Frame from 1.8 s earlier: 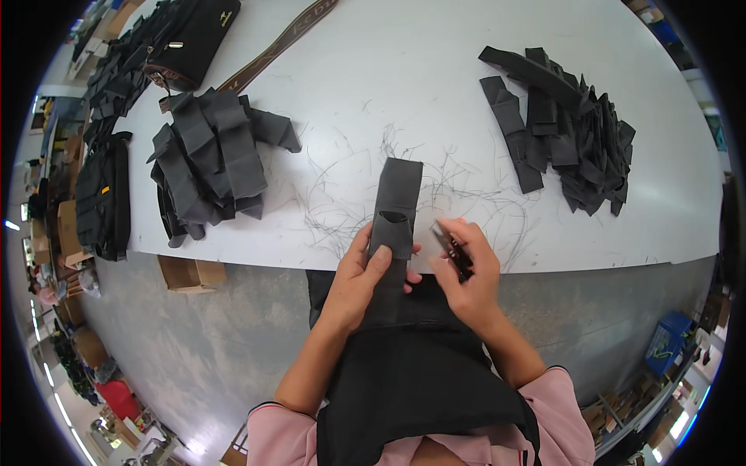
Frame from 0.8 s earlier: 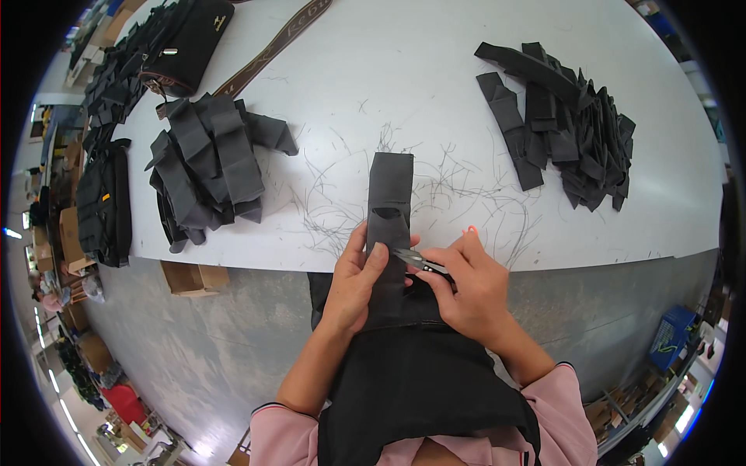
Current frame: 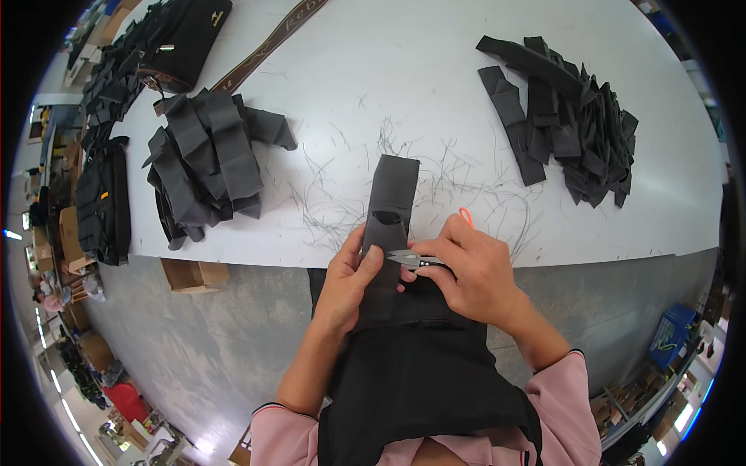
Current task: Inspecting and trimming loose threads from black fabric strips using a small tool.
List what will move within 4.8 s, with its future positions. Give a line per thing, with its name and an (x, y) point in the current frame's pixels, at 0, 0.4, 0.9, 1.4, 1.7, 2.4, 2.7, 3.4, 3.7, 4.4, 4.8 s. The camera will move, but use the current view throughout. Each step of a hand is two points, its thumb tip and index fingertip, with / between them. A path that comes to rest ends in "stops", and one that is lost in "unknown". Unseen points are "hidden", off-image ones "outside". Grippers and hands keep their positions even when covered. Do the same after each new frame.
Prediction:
thread snips with orange cord: (420, 260) (435, 260) (430, 268) (416, 269) (416, 275) (438, 244) (450, 242) (431, 246) (432, 246) (416, 283) (405, 278)
black fabric strip with loop: (387, 231) (394, 239) (394, 240) (406, 256) (407, 257) (397, 246) (400, 250) (406, 247) (410, 250) (342, 200) (351, 202)
left hand: (379, 244)/(384, 219) (382, 251)/(392, 229) (385, 252)/(390, 227) (398, 277)/(402, 247) (402, 280)/(407, 252) (393, 267)/(400, 246) (394, 270)/(400, 243) (402, 272)/(396, 234) (407, 274)/(400, 238) (324, 191)/(347, 185) (337, 189)/(359, 188)
right hand: (427, 267)/(427, 248) (432, 273)/(432, 255) (430, 276)/(428, 258) (423, 278)/(424, 261) (419, 282)/(417, 266) (440, 251)/(444, 232) (445, 247)/(454, 228) (435, 250)/(431, 230) (435, 252)/(428, 231) (418, 287)/(419, 270) (412, 284)/(409, 269)

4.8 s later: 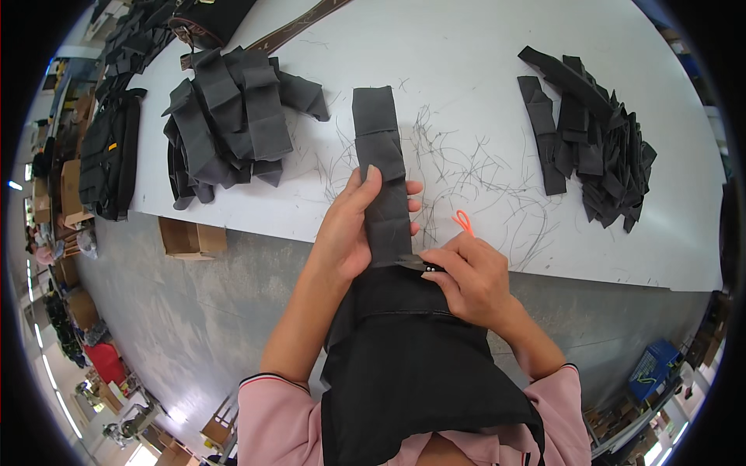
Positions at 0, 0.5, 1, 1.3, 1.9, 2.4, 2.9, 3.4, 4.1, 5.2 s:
thread snips with orange cord: (427, 266) (431, 272) (435, 270) (424, 290) (435, 248) (418, 254) (448, 235) (472, 186) (455, 252) (435, 330)
black fabric strip with loop: (384, 181) (381, 178) (381, 177) (381, 176) (384, 191) (391, 190) (404, 212) (416, 238) (402, 260) (387, 240)
left hand: (373, 165)/(392, 168) (368, 164)/(389, 165) (365, 164)/(386, 166) (374, 168)/(397, 164) (375, 171)/(392, 172) (384, 176)/(402, 177) (381, 183)/(416, 189) (415, 268)/(408, 232) (414, 279)/(406, 244) (381, 181)/(388, 193)
right hand: (431, 273)/(433, 257) (429, 278)/(433, 263) (428, 273)/(435, 258) (429, 279)/(421, 270) (437, 258)/(440, 237) (426, 264)/(425, 246) (434, 245)/(442, 214) (450, 188)/(454, 192) (449, 262)/(453, 238) (426, 309)/(425, 285)

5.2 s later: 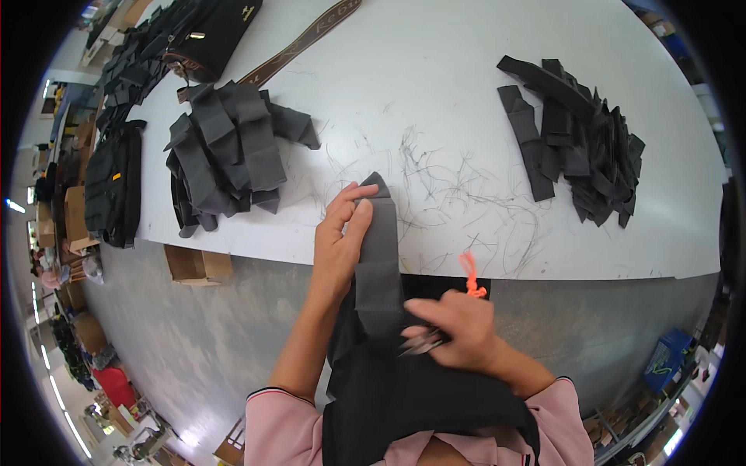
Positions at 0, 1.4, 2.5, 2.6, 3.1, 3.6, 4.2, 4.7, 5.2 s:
thread snips with orange cord: (427, 340) (447, 241) (437, 254) (436, 255) (432, 255) (423, 269) (446, 270) (435, 273) (436, 277)
black fabric strip with loop: (378, 259) (396, 229) (398, 234) (399, 235) (398, 236) (397, 233) (389, 241) (393, 249) (394, 248)
left hand: (368, 204)/(376, 214) (397, 249)/(394, 244) (402, 252)/(400, 247) (404, 255)/(403, 250) (403, 256)/(402, 249) (395, 242)/(388, 256) (380, 224)/(392, 233) (390, 230)/(397, 241) (390, 232)/(397, 239)
right hand: (418, 322)/(413, 299) (439, 248)/(447, 232) (439, 261)/(440, 240) (436, 262)/(435, 241) (432, 262)/(430, 241) (426, 263)/(419, 240) (435, 279)/(445, 257) (439, 281)/(440, 263) (437, 284)/(439, 264)

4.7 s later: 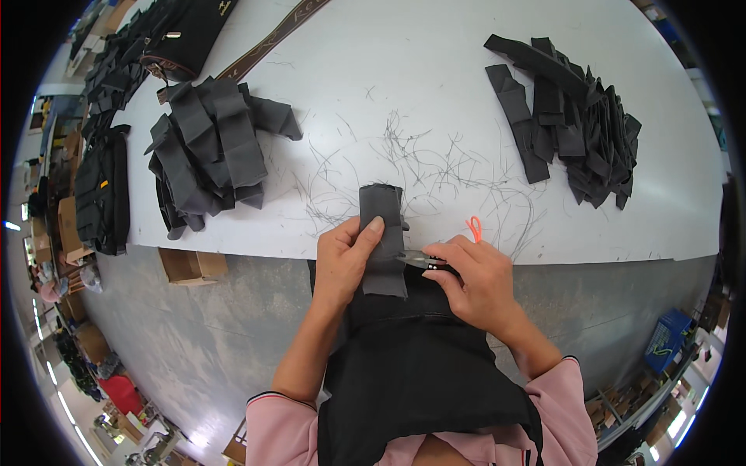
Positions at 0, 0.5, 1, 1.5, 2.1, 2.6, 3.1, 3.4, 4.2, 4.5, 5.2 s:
thread snips with orange cord: (429, 262) (429, 266) (419, 263) (422, 268) (428, 266) (426, 265) (443, 256) (425, 258) (567, 89) (540, 57) (437, 182)
black fabric strip with loop: (384, 238) (385, 237) (390, 241) (395, 240) (394, 237) (392, 233) (386, 230) (380, 226) (161, 146) (171, 159) (171, 159)
long layered black fabric strip: (540, 63) (540, 63) (540, 63) (540, 63) (540, 63) (540, 63) (540, 63) (540, 63) (540, 63) (538, 52) (394, 165)
left hand: (379, 218)/(388, 229) (380, 221)/(388, 228) (385, 219)/(395, 227) (389, 220)/(401, 229) (389, 216)/(400, 224) (386, 215)/(397, 219) (375, 211)/(388, 216) (373, 210)/(386, 218) (184, 168)/(181, 169) (160, 169)/(145, 154) (399, 184)/(390, 155)
right hand: (433, 270)/(434, 252) (431, 274)/(432, 253) (415, 275)/(417, 254) (421, 277)/(428, 260) (428, 273)/(434, 258) (426, 273)/(434, 256) (428, 266)/(442, 242) (418, 262)/(419, 256) (564, 99)/(571, 87) (538, 76)/(552, 57) (409, 202)/(427, 173)

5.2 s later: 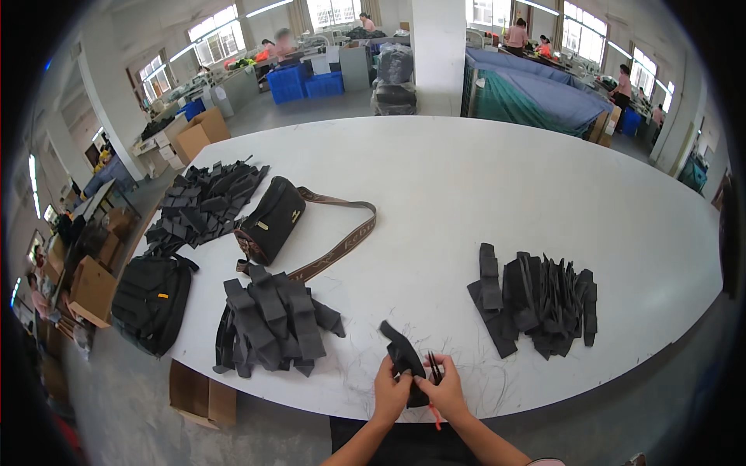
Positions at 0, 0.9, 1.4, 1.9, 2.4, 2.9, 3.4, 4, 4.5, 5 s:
thread snips with orange cord: (434, 368) (434, 386) (421, 388) (420, 403) (426, 403) (429, 402) (416, 417) (434, 408) (439, 402) (426, 408)
long layered black fabric strip: (406, 359) (403, 395) (397, 401) (395, 417) (398, 419) (398, 419) (391, 427) (400, 407) (420, 384) (413, 380)
left hand: (408, 370)/(403, 352) (388, 373)/(393, 393) (388, 369)/(396, 395) (392, 377)/(397, 405) (395, 379)/(403, 405) (394, 379)/(402, 407) (398, 383)/(402, 413) (399, 384)/(406, 403) (408, 416)/(405, 388) (403, 410)/(396, 381)
right hand: (415, 381)/(428, 363) (414, 405)/(415, 389) (433, 393)/(424, 378) (434, 404)/(418, 393) (433, 409)/(427, 394) (432, 409)/(428, 395) (430, 419)/(424, 409) (431, 419)/(427, 406) (431, 403)/(425, 391) (431, 417)/(429, 402)

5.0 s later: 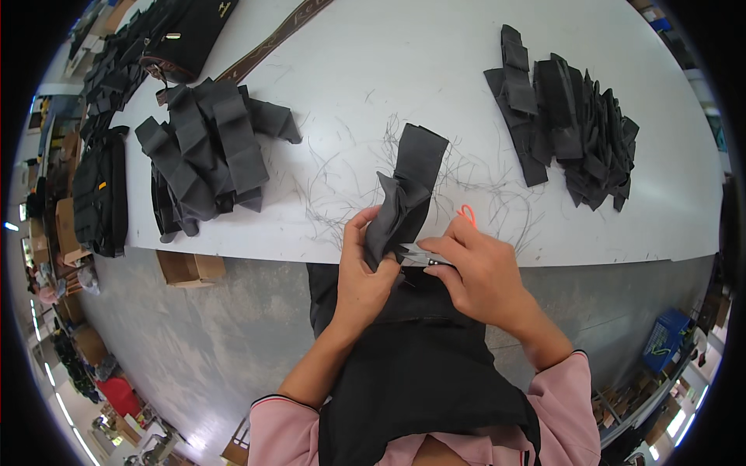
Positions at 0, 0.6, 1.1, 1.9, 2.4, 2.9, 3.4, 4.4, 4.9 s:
thread snips with orange cord: (427, 257) (456, 239) (420, 255) (422, 272) (403, 244) (437, 241) (436, 248) (381, 270) (410, 273)
long layered black fabric strip: (404, 204) (378, 209) (367, 195) (372, 199) (371, 203) (371, 211) (380, 214) (383, 225) (378, 221)
left hand: (392, 255)/(378, 207) (386, 241)/(388, 218) (356, 211)/(380, 194) (349, 210)/(380, 199) (356, 221)/(380, 204) (348, 218)/(378, 209) (356, 221)/(382, 212) (371, 233)/(409, 225) (365, 225)/(396, 220)
right hand: (434, 271)/(432, 248) (448, 249)/(450, 226) (416, 260)/(423, 239) (420, 276)/(422, 257) (410, 252)/(408, 233) (437, 248)/(440, 228) (436, 254)/(439, 237) (391, 276)/(389, 261) (398, 284)/(408, 258)

